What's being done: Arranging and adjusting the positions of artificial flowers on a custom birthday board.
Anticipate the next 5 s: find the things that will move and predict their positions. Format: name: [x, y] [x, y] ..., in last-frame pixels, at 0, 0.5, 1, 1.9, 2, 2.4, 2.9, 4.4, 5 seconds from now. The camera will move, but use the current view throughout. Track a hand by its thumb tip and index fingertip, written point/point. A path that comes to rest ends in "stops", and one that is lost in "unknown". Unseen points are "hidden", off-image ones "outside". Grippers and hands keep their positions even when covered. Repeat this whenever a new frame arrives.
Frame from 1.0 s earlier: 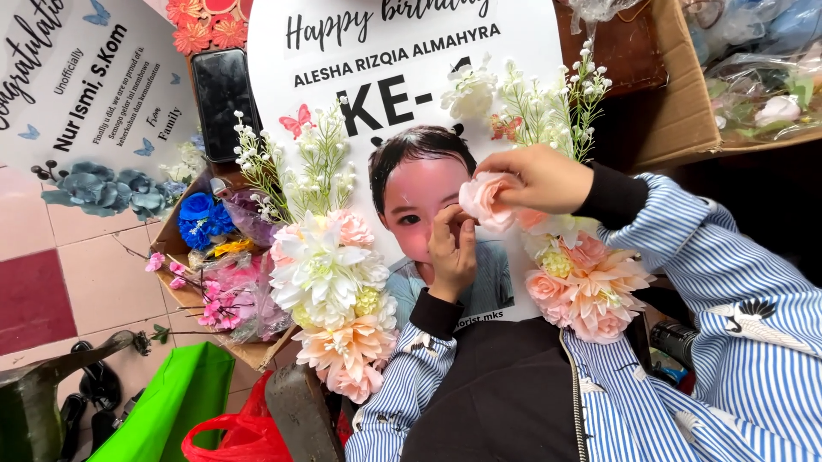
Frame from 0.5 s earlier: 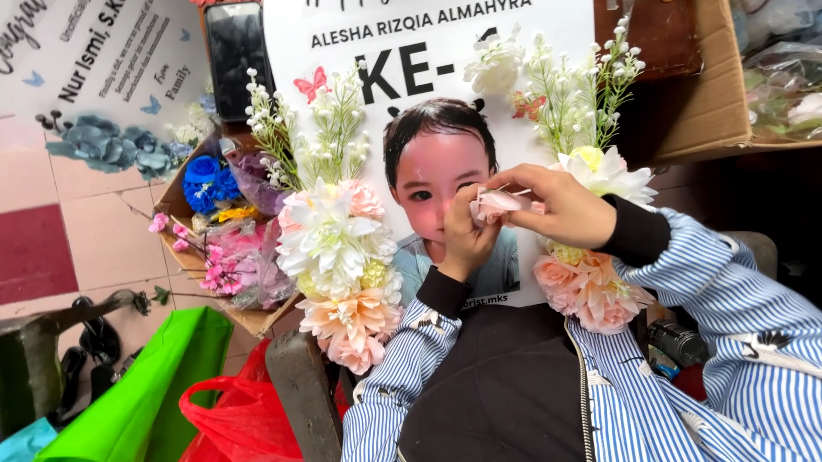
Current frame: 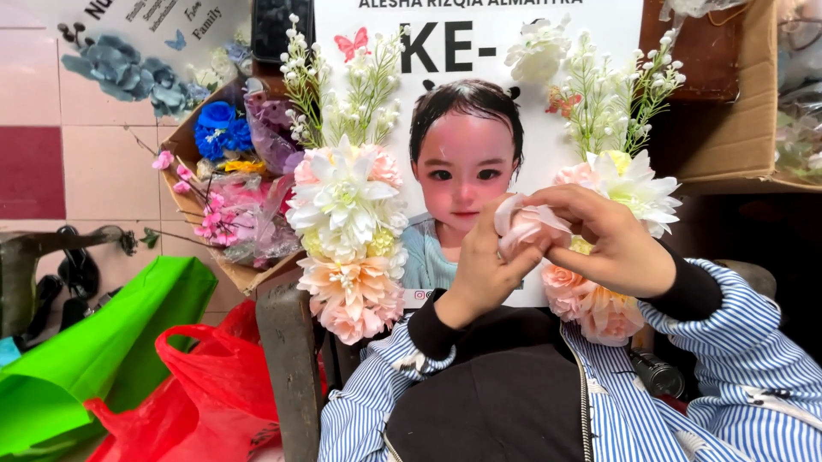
pale pink artificial rose: [529, 227] [482, 246] [504, 260] outside [87, 400] [328, 238] [296, 253] [252, 220] [346, 275]
left hand: [547, 246]/[520, 198] [490, 262]/[484, 223] [507, 280]/[495, 232] [27, 417]/outside unknown
right hand: [549, 245]/[533, 205] [528, 425]/[532, 414] outside outside outside outside outside [491, 324]/[467, 281] [444, 288]/[438, 271]

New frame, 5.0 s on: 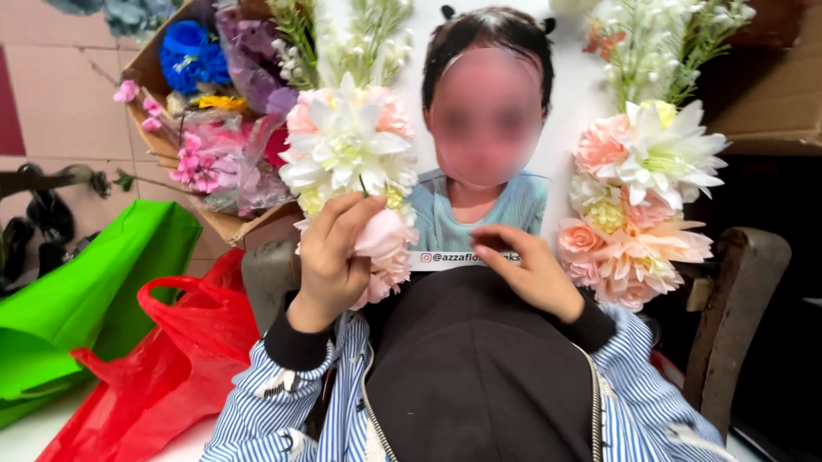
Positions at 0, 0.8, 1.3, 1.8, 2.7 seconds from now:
pale pink artificial rose: [383, 236] [382, 219] [376, 213] [385, 221] [425, 220]
left hand: [362, 219]/[385, 194] [372, 199]/[367, 205] [362, 198]/[357, 204] [379, 207]/[365, 217] [292, 164]/[285, 150]
right hand: [479, 250]/[470, 231] [416, 227]/[415, 204] [436, 216]/[435, 220] [498, 203]/[526, 132] [434, 229]/[415, 204]

